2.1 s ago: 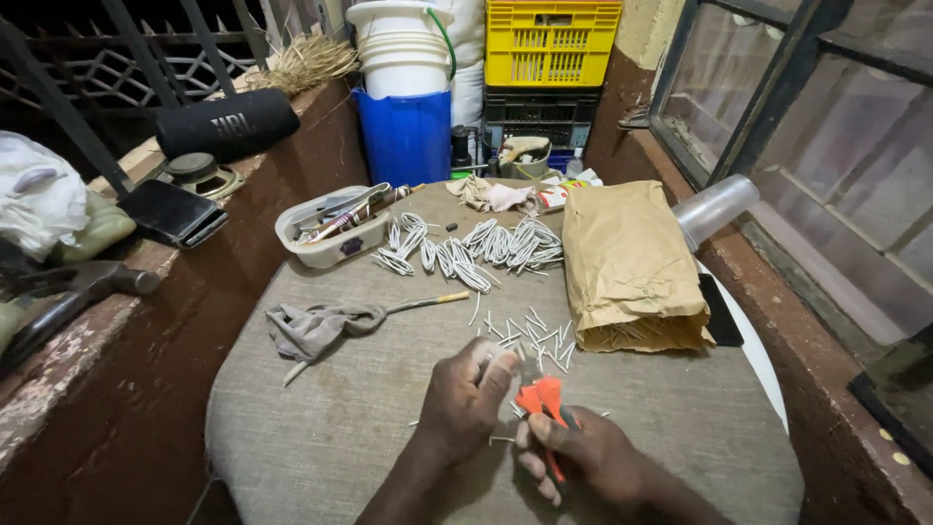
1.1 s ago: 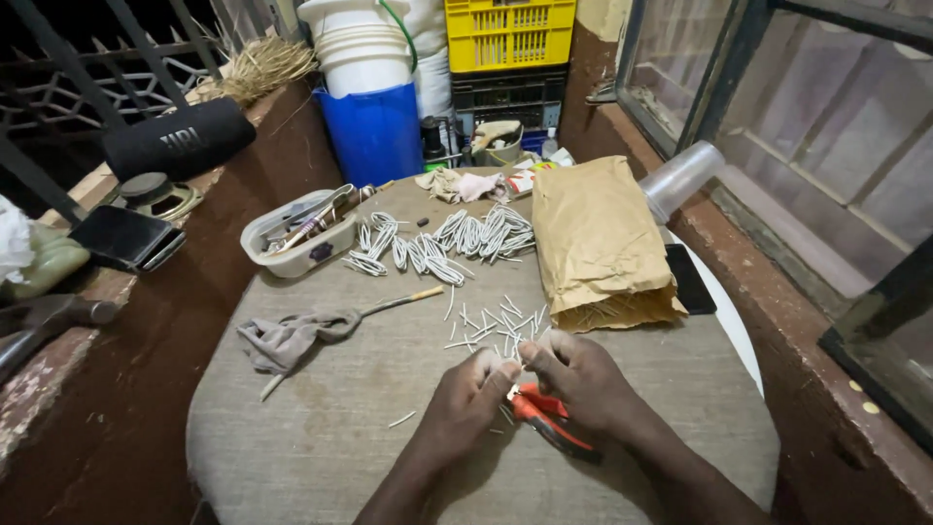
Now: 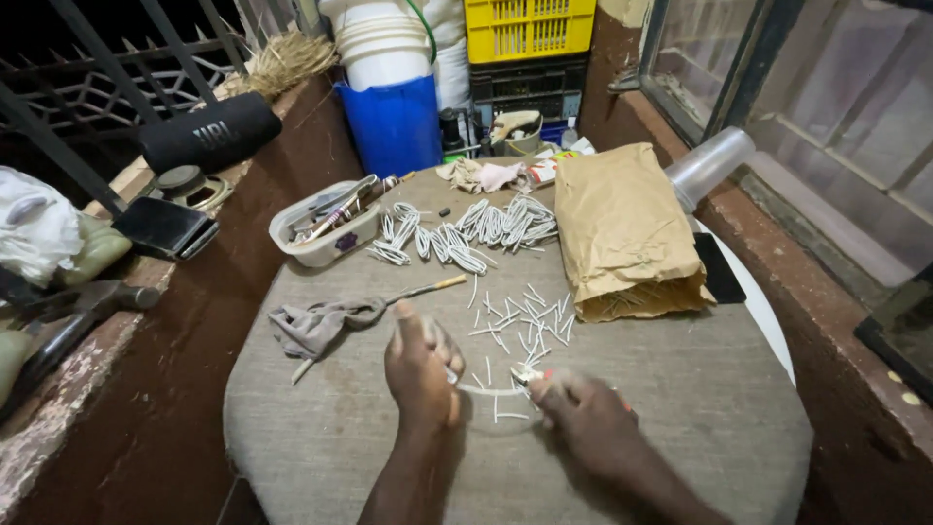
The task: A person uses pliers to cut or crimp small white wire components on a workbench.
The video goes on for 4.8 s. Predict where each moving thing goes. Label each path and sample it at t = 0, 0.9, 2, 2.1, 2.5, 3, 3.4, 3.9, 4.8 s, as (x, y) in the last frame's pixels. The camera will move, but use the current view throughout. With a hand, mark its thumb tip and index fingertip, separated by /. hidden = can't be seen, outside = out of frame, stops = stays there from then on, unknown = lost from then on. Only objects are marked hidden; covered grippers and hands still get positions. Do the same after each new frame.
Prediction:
orange-handled cutting pliers: (534, 381) (534, 381) (534, 381) (534, 381) (579, 383) (563, 363) (538, 366) (529, 366) (565, 344)
long folded white wire: (488, 391) (567, 351) (559, 358) (555, 356) (517, 348) (503, 338) stops
left hand: (400, 307)/(429, 343) (545, 362)/(526, 372) (549, 375)/(531, 395) (542, 368)/(532, 392) (523, 353)/(517, 369) (512, 338)/(520, 338) (511, 339)/(517, 358) (511, 339)/(525, 357) (514, 351)/(512, 358)
right hand: (531, 382)/(546, 422) (615, 334)/(606, 353) (589, 324)/(595, 359) (585, 331)/(577, 353) (572, 416)/(592, 410) (571, 384)/(598, 422) (562, 392)/(584, 407) (560, 390)/(562, 393) (562, 367)/(553, 342)

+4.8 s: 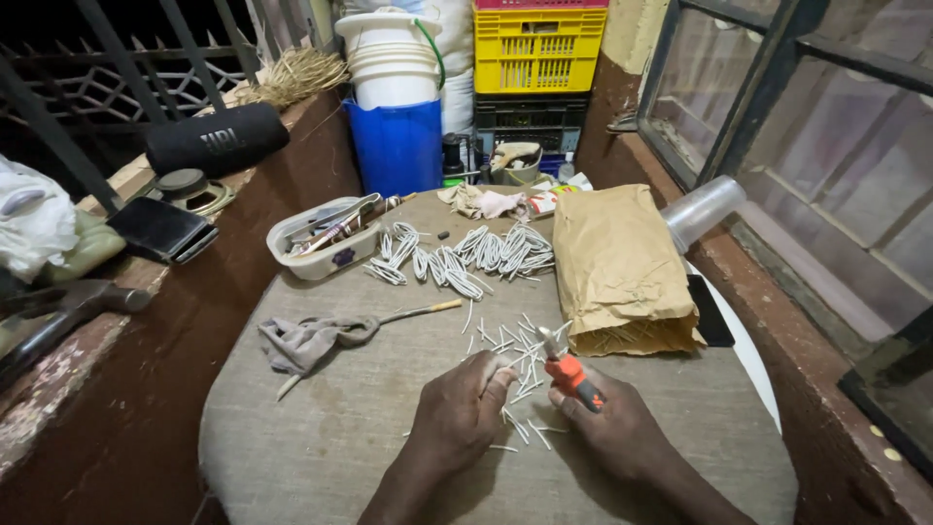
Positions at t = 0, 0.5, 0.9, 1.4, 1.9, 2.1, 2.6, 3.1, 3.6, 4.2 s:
orange-handled cutting pliers: (567, 373) (562, 390) (555, 387) (547, 384) (550, 395) (565, 395) (552, 440) stops
long folded white wire: (499, 366) (505, 364) (503, 369) (503, 368) (487, 366) (492, 361) (522, 379) (503, 391) (554, 379) (565, 382)
left hand: (508, 376)/(505, 383) (508, 370)/(522, 369) (511, 372)/(517, 370) (510, 371)/(520, 367) (494, 379)/(516, 357) (492, 373)/(517, 349) (521, 388)/(517, 408) (469, 359)/(494, 364) (538, 417)/(541, 369) (551, 403)/(533, 406)
right hand: (554, 395)/(545, 369) (544, 412)/(537, 409) (549, 414)/(548, 402) (529, 405)/(538, 402) (536, 415)/(532, 444) (563, 418)/(578, 438) (537, 375)/(537, 381) (529, 380)/(530, 400) (593, 353)/(597, 375) (615, 355)/(597, 359)

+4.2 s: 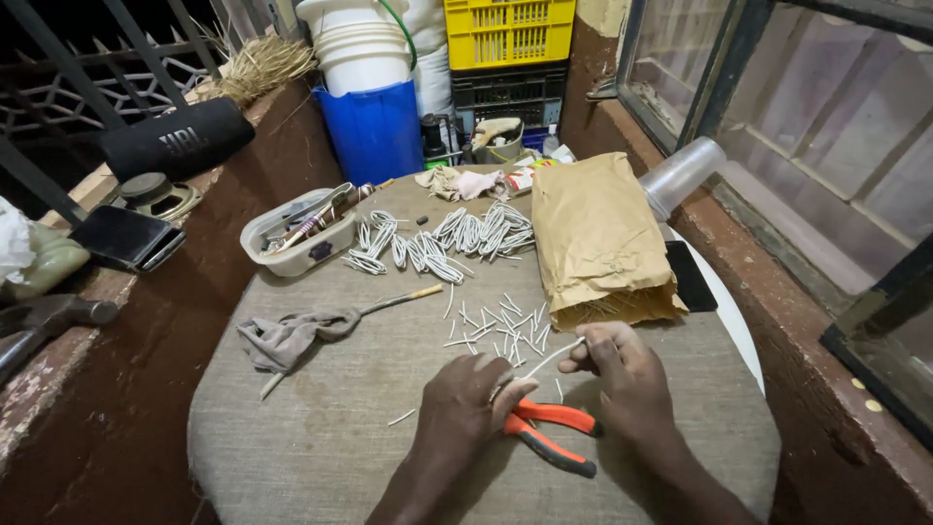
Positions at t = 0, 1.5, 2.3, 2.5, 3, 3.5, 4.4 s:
orange-handled cutting pliers: (538, 423) (538, 423) (520, 416) (532, 403) (529, 373) (523, 364) (536, 371)
long folded white wire: (545, 362) (528, 368) (461, 346) (464, 348) (473, 350) stops
left hand: (531, 384)/(514, 389) (521, 379)/(527, 380) (473, 347)/(481, 352) (472, 349)/(477, 349) (484, 347)/(485, 360) (488, 354)/(490, 347) (482, 352)/(488, 343)
right hand: (593, 330)/(577, 335) (569, 333)/(552, 340) (521, 467)/(556, 439) (551, 417)/(572, 421) (541, 390)/(567, 411) (524, 389)/(543, 392) (521, 385)/(531, 414)

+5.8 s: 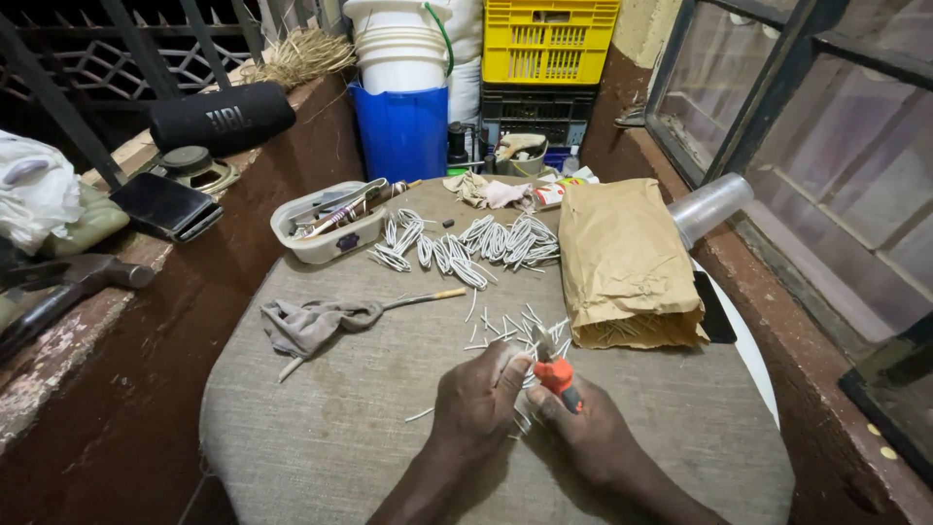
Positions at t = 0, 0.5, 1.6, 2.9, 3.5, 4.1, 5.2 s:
orange-handled cutting pliers: (555, 376) (565, 415) (588, 426) (588, 426) (588, 426) (565, 423) (555, 378)
long folded white wire: (510, 363) (501, 368) (504, 403) (573, 381) (555, 372) (499, 357) (505, 356)
left hand: (525, 359)/(520, 376) (508, 364)/(517, 368) (470, 333)/(481, 362) (547, 406)/(547, 398) (551, 388)/(551, 388) (498, 370)/(515, 354) (513, 361)/(513, 359)
right hand: (529, 391)/(521, 407) (550, 438)/(574, 421) (533, 396)/(532, 417) (593, 376)/(569, 345) (567, 356)/(561, 350) (551, 460)/(572, 424) (538, 400)/(552, 411)

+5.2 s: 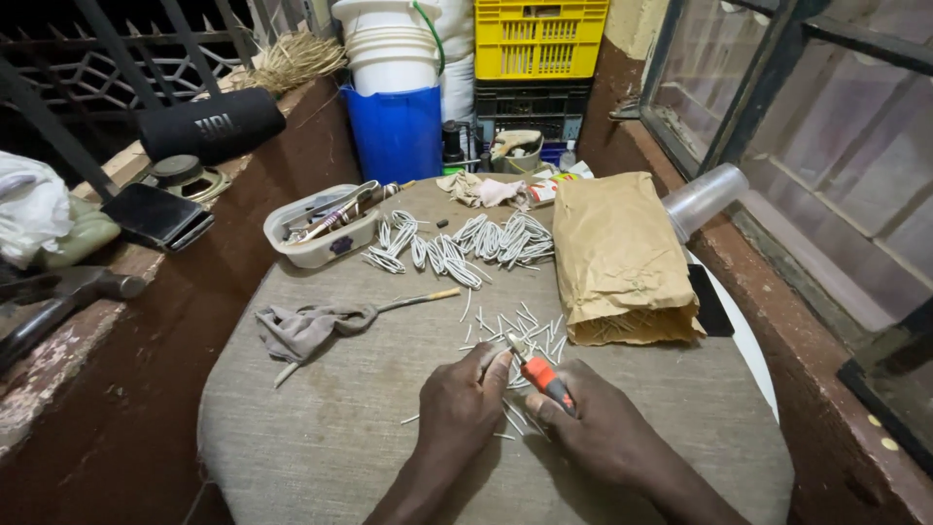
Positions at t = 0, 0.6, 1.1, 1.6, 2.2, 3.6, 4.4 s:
orange-handled cutting pliers: (541, 375) (550, 367) (552, 369) (543, 378) (553, 363) (533, 381) (563, 402)
left hand: (504, 358)/(505, 356) (503, 357)/(504, 354) (511, 363)/(518, 362) (505, 355)/(505, 367) (508, 360)/(515, 366) (510, 362)/(526, 381) (462, 302)/(459, 309)
right hand: (529, 396)/(544, 407) (526, 389)/(535, 382) (539, 375)/(527, 410) (535, 400)/(535, 400) (533, 374)/(530, 364) (516, 399)/(510, 388) (546, 429)/(544, 455)

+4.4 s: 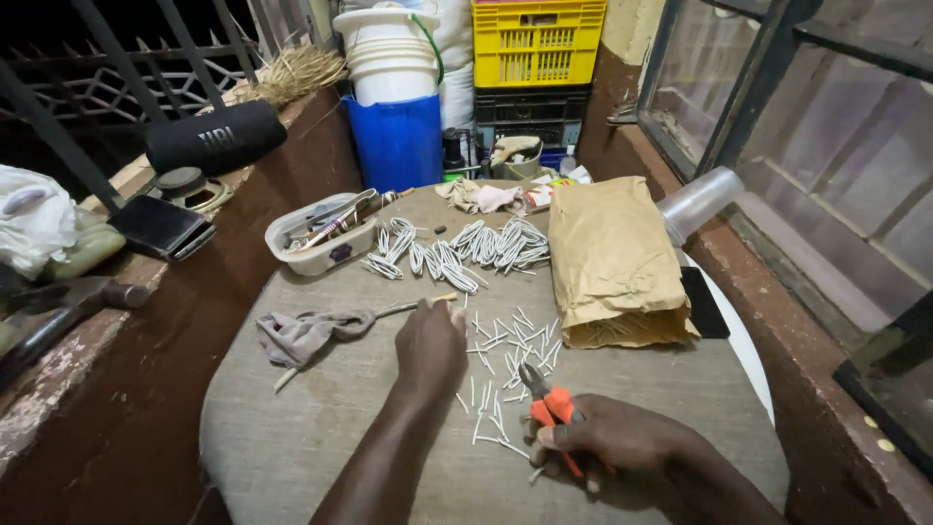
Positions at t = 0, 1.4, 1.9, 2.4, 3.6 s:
orange-handled cutting pliers: (551, 408) (528, 365) (532, 375) (544, 412) (505, 474)
short white wire piece: (465, 303) (493, 341) (500, 346) hidden hidden
left hand: (456, 310)/(454, 317) (499, 349)/(502, 355) (507, 347)/(498, 365) (487, 359)/(483, 378) (491, 447)/(491, 465)
right hand: (538, 436)/(537, 462) (501, 376)/(507, 391) (503, 383)/(503, 405) (523, 420)/(527, 483) (482, 524)/(478, 506)

